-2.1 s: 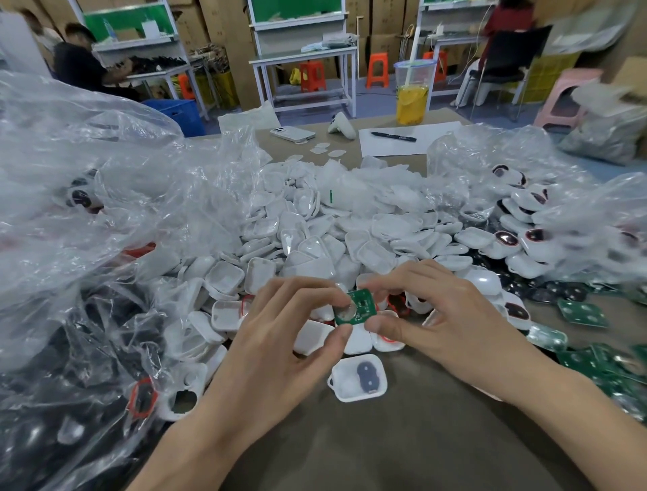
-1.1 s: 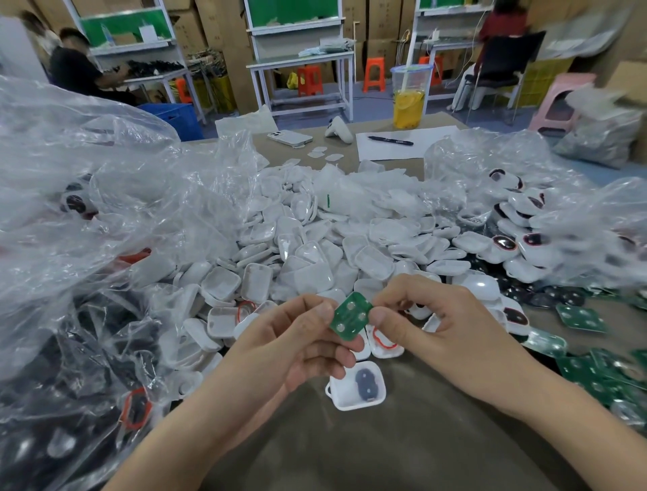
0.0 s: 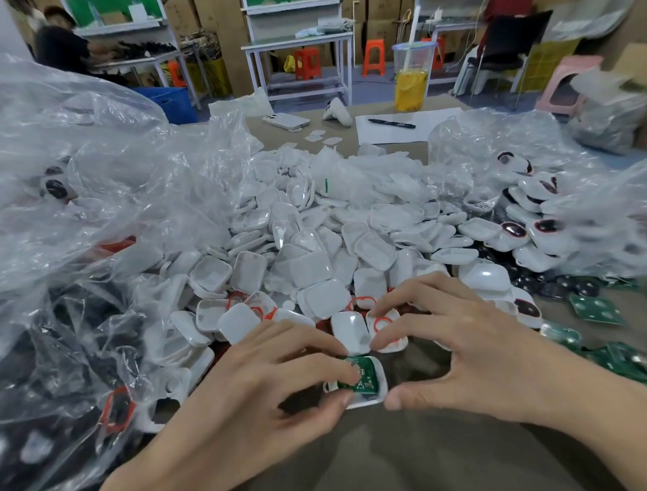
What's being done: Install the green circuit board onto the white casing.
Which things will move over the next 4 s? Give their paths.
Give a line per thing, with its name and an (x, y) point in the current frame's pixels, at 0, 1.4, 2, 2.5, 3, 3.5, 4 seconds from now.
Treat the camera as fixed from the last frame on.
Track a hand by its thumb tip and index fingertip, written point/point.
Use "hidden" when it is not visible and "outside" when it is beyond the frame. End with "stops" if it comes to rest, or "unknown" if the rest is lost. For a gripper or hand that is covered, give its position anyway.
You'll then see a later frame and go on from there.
left hand: (351, 389)/(358, 379) (357, 393)/(360, 379) (358, 395)/(362, 383) (359, 394)/(363, 385) (313, 334)/(323, 332) (339, 386)/(356, 386) (325, 365)/(336, 366)
right hand: (386, 412)/(373, 357) (381, 405)/(370, 364) (380, 405)/(371, 364) (378, 410)/(365, 366) (374, 408)/(363, 379) stops

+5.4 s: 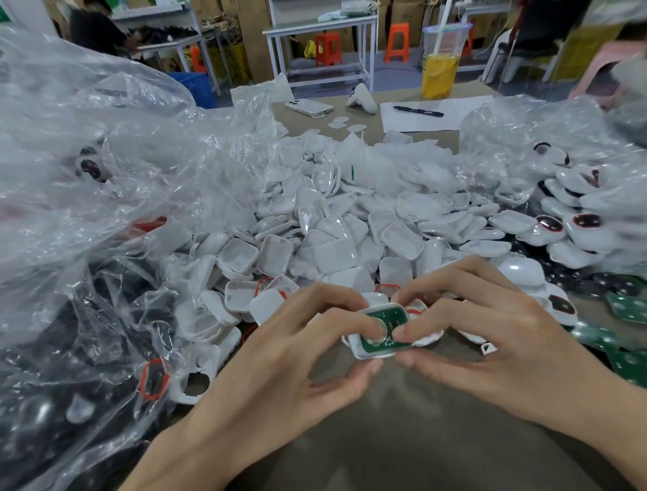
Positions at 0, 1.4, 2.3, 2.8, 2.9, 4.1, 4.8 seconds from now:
green circuit board: (383, 330) (383, 335) (381, 340) (380, 342) (380, 343) (382, 340) (383, 336)
white casing with loop and black buttons: (381, 333) (381, 338) (379, 343) (378, 345) (378, 346) (381, 343) (380, 338)
left hand: (374, 357)/(377, 330) (375, 355)/(374, 334) (377, 363)/(380, 336) (381, 373)/(393, 333) (380, 373)/(391, 337) (375, 369)/(390, 343) (383, 368)/(376, 291)
right hand: (401, 347)/(398, 339) (402, 370)/(402, 315) (395, 363)/(378, 311) (396, 383)/(383, 310) (395, 384)/(381, 310) (402, 385)/(385, 311) (405, 377)/(386, 310)

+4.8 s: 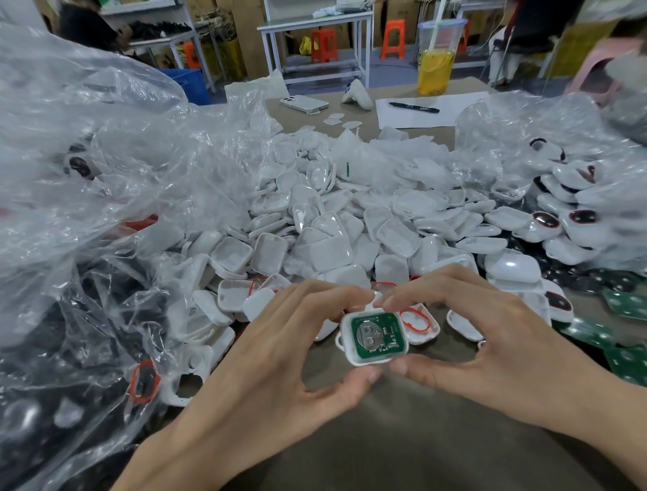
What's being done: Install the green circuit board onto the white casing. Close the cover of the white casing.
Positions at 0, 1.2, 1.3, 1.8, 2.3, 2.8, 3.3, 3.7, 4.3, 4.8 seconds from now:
green circuit board: (377, 335) (378, 341) (378, 342) (379, 361) (382, 357) (379, 361) stops
white casing with loop and black buttons: (374, 337) (376, 343) (376, 344) (376, 363) stops
left hand: (377, 367)/(369, 289) (376, 381)/(369, 297) (372, 376)/(368, 314) (377, 385)/(373, 363) (374, 370)/(373, 367) (325, 304)/(337, 305) (319, 298)/(333, 302) (320, 302)/(333, 305) (314, 296)/(329, 300) (308, 293)/(324, 292)
right hand: (399, 376)/(380, 308) (388, 374)/(380, 343) (388, 373)/(380, 344) (388, 386)/(380, 363) (383, 364)/(375, 357) (590, 290)/(574, 251) (603, 329)/(607, 302) (603, 333)/(609, 295) (630, 351)/(594, 302) (587, 344)/(563, 301)

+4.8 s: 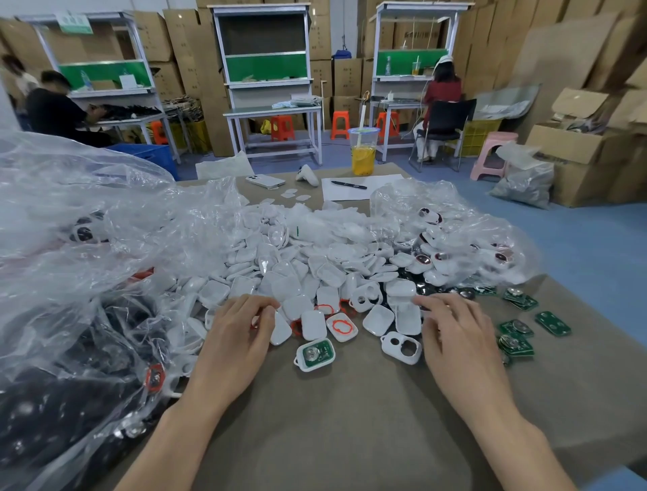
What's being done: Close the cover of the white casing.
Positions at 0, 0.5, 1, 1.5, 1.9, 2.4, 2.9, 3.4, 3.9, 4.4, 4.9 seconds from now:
white casing cover: (278, 328) (275, 321) (281, 281) (301, 269) (305, 277) (301, 266) (261, 261) (238, 251) (245, 256) (297, 264) (302, 266)
left hand: (268, 310)/(279, 309) (282, 326)/(281, 306) (280, 265)/(272, 249) (291, 263)/(296, 258) (300, 275)/(313, 264) (295, 268)/(301, 259) (263, 255)/(267, 258) (240, 250)/(244, 258) (249, 251)/(251, 255) (288, 269)/(292, 257) (292, 270)/(299, 260)
right hand: (434, 327)/(419, 303) (369, 329)/(367, 309) (298, 267)/(292, 253) (311, 263)/(302, 249) (310, 261)/(299, 251) (314, 258)/(308, 253) (283, 289)/(282, 280) (259, 349)/(251, 344) (275, 300)/(268, 304) (307, 256)/(301, 253) (311, 256)/(307, 255)

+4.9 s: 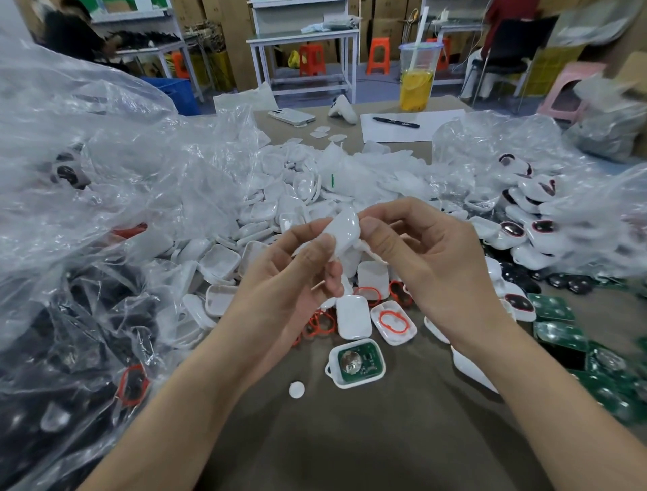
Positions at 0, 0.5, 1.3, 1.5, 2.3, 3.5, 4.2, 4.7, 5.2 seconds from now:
white casing with loop and black buttons: (357, 363) (357, 363) (357, 363) (357, 363) (363, 361) (367, 363) (365, 372) (355, 260) (367, 278)
white casing cover: (342, 232) (341, 238) (349, 349) (351, 350) (358, 358) (363, 359) (363, 363) (353, 256) (364, 279)
left hand: (331, 243)/(343, 228) (336, 246)/(324, 216) (351, 370)/(347, 349) (352, 373)/(346, 351) (357, 382)/(358, 363) (366, 381)/(369, 373) (374, 389)/(375, 372) (359, 269)/(376, 246) (362, 299)/(381, 269)
right hand: (363, 222)/(359, 223) (363, 232)/(350, 243) (372, 369)/(362, 321) (371, 390)/(359, 332) (365, 390)/(365, 346) (365, 367)/(370, 356) (358, 387)/(360, 341) (365, 271)/(352, 236) (380, 267)/(359, 262)

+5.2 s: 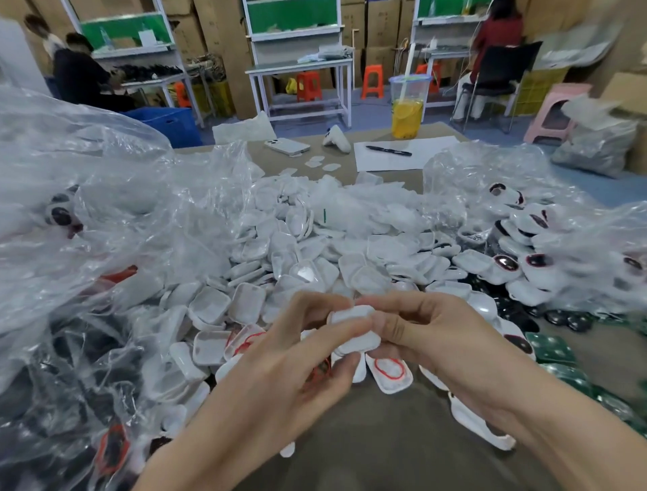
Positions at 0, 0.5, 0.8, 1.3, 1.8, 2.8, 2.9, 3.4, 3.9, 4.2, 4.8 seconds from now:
white casing with loop and black buttons: (355, 332) (349, 330) (350, 333) (348, 332) (357, 321) (344, 309) (341, 300) (342, 327) (343, 321) (345, 310) (342, 321)
left hand: (352, 350)/(371, 317) (347, 315)/(353, 307) (347, 320)/(351, 324) (346, 319)/(348, 322) (322, 303)/(346, 284) (332, 302)/(343, 313) (332, 295)/(340, 308) (345, 315)/(355, 329) (346, 306)/(356, 316) (341, 309)/(357, 301) (342, 315)/(353, 314)
right hand: (369, 316)/(349, 308) (362, 319)/(357, 303) (362, 325)/(356, 307) (359, 322)/(354, 304) (376, 313)/(355, 303) (372, 293)/(353, 304) (359, 301)/(345, 287) (353, 332)/(331, 310) (347, 325)/(336, 302) (367, 314)/(348, 283) (354, 325)/(339, 299)

